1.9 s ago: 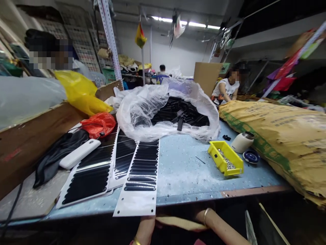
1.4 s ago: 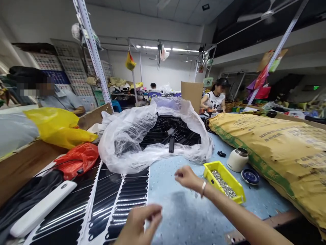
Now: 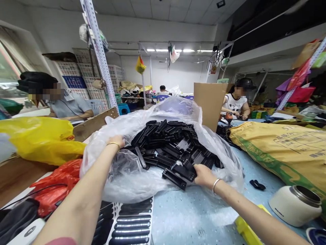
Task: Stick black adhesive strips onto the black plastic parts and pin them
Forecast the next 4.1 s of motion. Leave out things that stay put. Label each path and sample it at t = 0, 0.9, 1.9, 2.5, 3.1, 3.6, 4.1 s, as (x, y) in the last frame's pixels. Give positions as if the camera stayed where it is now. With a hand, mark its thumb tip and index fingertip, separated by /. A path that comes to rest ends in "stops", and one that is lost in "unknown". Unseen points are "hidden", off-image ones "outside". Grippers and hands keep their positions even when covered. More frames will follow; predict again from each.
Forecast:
translucent plastic bag of black parts: (163, 151) (166, 155) (163, 161) stops
black plastic part: hidden (157, 240) (157, 240) outside outside outside outside
black plastic part: hidden (180, 213) (181, 214) (185, 228) outside stops
right hand: (195, 180)/(193, 177) (164, 170)/(168, 163) (189, 224)/(193, 215) (198, 238)/(195, 226) outside/(198, 244) outside outside/(211, 236)

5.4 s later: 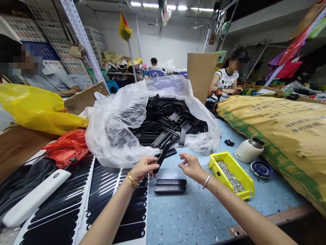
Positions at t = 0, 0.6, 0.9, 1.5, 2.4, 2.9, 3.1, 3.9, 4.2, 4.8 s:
black plastic part: (170, 189) (170, 189) (170, 189) (170, 189) (170, 189) (172, 195) stops
black plastic part: (171, 182) (171, 182) (171, 182) (171, 182) (171, 182) (172, 188) stops
black plastic part: (161, 157) (170, 174) (171, 172) (169, 177) (169, 177) (171, 182) stops
black plastic part: (169, 153) (169, 153) (166, 153) (169, 164) (167, 169) (170, 177) stops
black plastic part: hidden hidden hidden hidden hidden hidden hidden (169, 152) (170, 163) (168, 161)
left hand: (161, 165)/(161, 165) (160, 166)/(160, 165) (158, 160)/(159, 159) (159, 166)/(158, 171) (160, 173)/(160, 174) (165, 189)/(163, 176) (160, 205)/(160, 174) (160, 159)/(161, 155) (160, 167)/(163, 165) (158, 166)/(161, 154)
right hand: (179, 164)/(177, 155) (179, 174)/(179, 173) (180, 172)/(179, 168) (184, 176)/(178, 168) (183, 174)/(182, 174) (183, 176)/(181, 172) (187, 178)/(186, 172) (183, 153)/(183, 158) (176, 153)/(179, 158) (175, 163)/(175, 160)

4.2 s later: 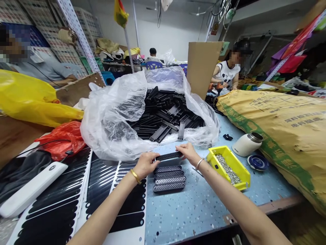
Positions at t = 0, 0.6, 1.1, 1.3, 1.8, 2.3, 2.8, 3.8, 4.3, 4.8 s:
black plastic part: (169, 188) (169, 188) (169, 188) (169, 188) (169, 188) (169, 188) (170, 192) (166, 164) stops
black plastic part: (170, 181) (170, 181) (170, 181) (170, 181) (170, 181) (170, 181) (171, 183) (171, 174) stops
black plastic part: (169, 175) (169, 175) (169, 175) (169, 175) (169, 175) (169, 175) (171, 177) (171, 154) stops
black plastic part: (168, 169) (168, 169) (168, 169) (168, 169) (168, 169) (168, 169) (170, 172) (172, 150) (169, 150) (171, 162)
black plastic part: (169, 157) (167, 155) (167, 165) (168, 163) (168, 163) (169, 167) (169, 170) (170, 145) (167, 143) (175, 145)
left hand: (158, 161)/(161, 158) (156, 159)/(159, 148) (157, 174)/(159, 162) (159, 197)/(162, 163) (160, 194)/(161, 163) (160, 189)/(161, 165) (157, 196)/(162, 168) (163, 143)/(159, 152) (160, 149)/(158, 151) (160, 149)/(159, 151)
right hand: (174, 147)/(177, 152) (173, 157)/(173, 154) (176, 166)/(175, 160) (176, 179)/(177, 158) (175, 164)/(177, 161) (178, 173)/(176, 164) (184, 203)/(177, 170) (174, 142)/(180, 152) (172, 144)/(173, 140) (180, 145)/(181, 146)

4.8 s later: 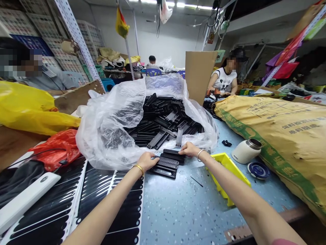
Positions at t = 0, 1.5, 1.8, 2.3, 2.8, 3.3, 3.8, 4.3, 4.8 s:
black plastic part: (164, 173) (164, 173) (164, 173) (168, 196) (170, 189) (168, 185) (168, 188) (169, 191) (172, 203)
black plastic part: (166, 167) (166, 167) (166, 167) (166, 167) (166, 167) (166, 167) (166, 167) (169, 184) (171, 194)
black plastic part: (168, 162) (168, 180) (168, 180) (168, 180) (168, 180) (168, 180) (168, 180) (169, 180) (171, 190)
black plastic part: (171, 157) (171, 157) (171, 157) (171, 157) (171, 157) (171, 157) (171, 157) (169, 172) (170, 182)
black plastic part: (174, 152) (169, 167) (169, 166) (169, 166) (169, 166) (169, 166) (169, 166) (169, 168) (170, 176)
left hand: (158, 157)/(157, 159) (158, 169)/(157, 173) (157, 170)/(153, 173) (152, 202)/(156, 197) (158, 188)/(151, 195) (156, 180)/(153, 189) (157, 195)/(152, 174) (158, 163)/(162, 165) unknown
right hand: (178, 153)/(180, 154) (180, 170)/(181, 174) (185, 169)/(185, 174) (183, 201)/(183, 193) (185, 187)/(191, 197) (182, 183)/(185, 190) (186, 175)/(189, 183) (179, 163)/(179, 173) (185, 167)/(180, 172)

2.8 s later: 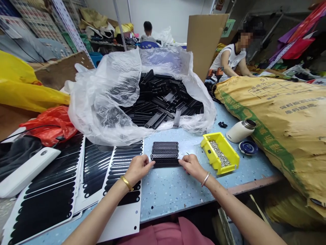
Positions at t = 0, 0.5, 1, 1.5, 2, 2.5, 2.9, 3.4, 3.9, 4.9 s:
black plastic part: (166, 163) (164, 159) (164, 161) (165, 163) (167, 173) stops
black plastic part: (165, 157) (165, 157) (165, 157) (165, 158) (167, 167) stops
black plastic part: (165, 152) (165, 152) (165, 152) (165, 153) (167, 162) stops
black plastic part: (165, 148) (165, 148) (165, 148) (165, 149) (167, 157) stops
black plastic part: (166, 144) (166, 144) (166, 144) (165, 145) (167, 152) stops
left hand: (155, 161)/(148, 167) (153, 155)/(150, 162) (154, 167)/(149, 150) (154, 140)/(159, 142) unknown
right hand: (180, 160)/(184, 168) (177, 158)/(180, 162) (181, 151)/(184, 157) (175, 141)/(175, 149) (181, 144)/(176, 148) (221, 148)/(217, 147) (215, 160)/(215, 160) (215, 156)/(214, 159) (214, 161)/(214, 158) (199, 150)/(198, 150)

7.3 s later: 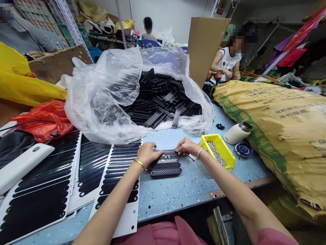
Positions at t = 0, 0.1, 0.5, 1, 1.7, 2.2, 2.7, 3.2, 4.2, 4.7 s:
left hand: (163, 150)/(156, 148) (163, 150)/(156, 148) (163, 150)/(156, 148) (164, 151)/(157, 149) (164, 151)/(156, 149) (164, 151)/(156, 149) (164, 151)/(156, 149) (164, 151)/(156, 149) (160, 151)/(155, 149) (155, 152)/(156, 152)

